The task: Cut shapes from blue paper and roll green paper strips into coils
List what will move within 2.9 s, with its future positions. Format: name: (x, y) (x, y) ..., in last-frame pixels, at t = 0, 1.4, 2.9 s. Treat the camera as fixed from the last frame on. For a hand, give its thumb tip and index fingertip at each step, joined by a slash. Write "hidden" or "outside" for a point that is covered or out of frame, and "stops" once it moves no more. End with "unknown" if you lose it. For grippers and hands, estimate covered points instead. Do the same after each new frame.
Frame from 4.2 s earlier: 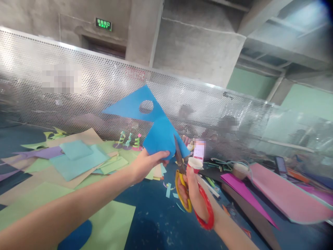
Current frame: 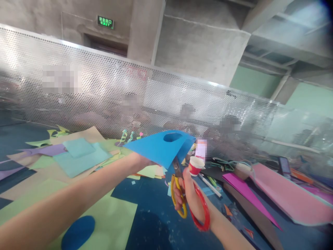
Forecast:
red and yellow scissors: (183, 186) (189, 173) (182, 193)
large blue paper sheet with hole: (160, 144) (175, 148) hidden
left hand: (173, 139)/(179, 141) (158, 159)/(158, 157) unknown
right hand: (183, 166)/(179, 196) (198, 162)/(190, 182) (185, 165)/(182, 209)

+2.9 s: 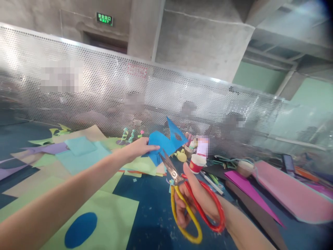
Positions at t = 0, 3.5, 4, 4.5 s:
large blue paper sheet with hole: hidden (214, 127) (178, 176) (183, 164)

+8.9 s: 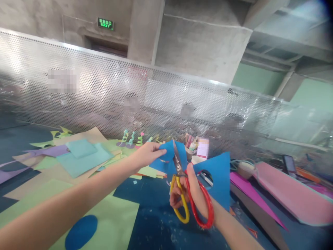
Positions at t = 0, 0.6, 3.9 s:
red and yellow scissors: (184, 183) (184, 185) (176, 194)
large blue paper sheet with hole: (211, 177) (228, 197) (159, 202)
small blue paper circle: (166, 152) (165, 155) (144, 157)
left hand: (170, 151)/(169, 160) (168, 155)/(167, 164) (147, 156)/(149, 160)

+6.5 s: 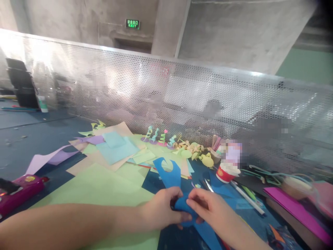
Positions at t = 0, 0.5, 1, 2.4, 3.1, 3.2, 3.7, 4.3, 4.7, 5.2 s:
red and yellow scissors: (212, 193) (212, 193) (212, 193) (212, 193) (212, 193) (212, 193) (212, 193) (235, 217) (257, 217) (250, 198)
large blue paper sheet with hole: (180, 194) (180, 194) (180, 194) (180, 194) (180, 194) (180, 194) (180, 194) (199, 211) (182, 218) (173, 215)
blue paper oval: (184, 207) (215, 189) (213, 180) (213, 180) (213, 180) (213, 180) (213, 180) (213, 180) (213, 180) (218, 186)
small blue paper circle: (183, 204) (212, 187) hidden hidden hidden hidden hidden (220, 182) stops
left hand: (192, 220)/(181, 206) (152, 137)/(151, 142) (146, 143)/(146, 140) (149, 147)/(149, 143) (155, 146)/(156, 145) (156, 146)/(157, 146) (171, 155)/(171, 151) (204, 213)/(208, 193) (195, 207)/(194, 205) (219, 197)/(218, 184)
right hand: (186, 199)/(189, 206) (214, 179)/(215, 179) (159, 153)/(158, 152) (169, 166)/(163, 157) (179, 154)/(180, 152) (183, 155)/(184, 153) (206, 183)/(204, 179) (233, 218)/(233, 213) (243, 219)/(242, 208) (241, 199)/(248, 194)

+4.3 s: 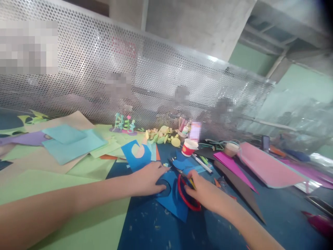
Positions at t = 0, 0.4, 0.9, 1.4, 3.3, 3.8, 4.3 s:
red and yellow scissors: (186, 185) (201, 180) (199, 166) (204, 165) (190, 173) (192, 176) (200, 177)
large blue paper sheet with hole: (164, 187) (148, 199) (138, 200) stops
blue paper oval: (180, 160) (180, 160) (181, 162) hidden (166, 148) stops
small blue paper circle: (180, 158) (180, 158) (181, 160) hidden (167, 147) stops
pointed blue paper scrap: (187, 166) (187, 166) (185, 165) hidden (15, 138) stops
left hand: (165, 189)/(170, 170) (157, 186)/(157, 184) (180, 171)/(180, 160) (174, 148)/(174, 143) (109, 126)/(107, 126) (167, 177)/(172, 174) (163, 174)/(171, 169)
right hand: (188, 185)/(189, 181) (194, 184)/(194, 176) (195, 168)/(200, 163) (200, 172)/(202, 162) (189, 175)/(192, 166) (192, 174)/(192, 168) (171, 174)/(168, 173)

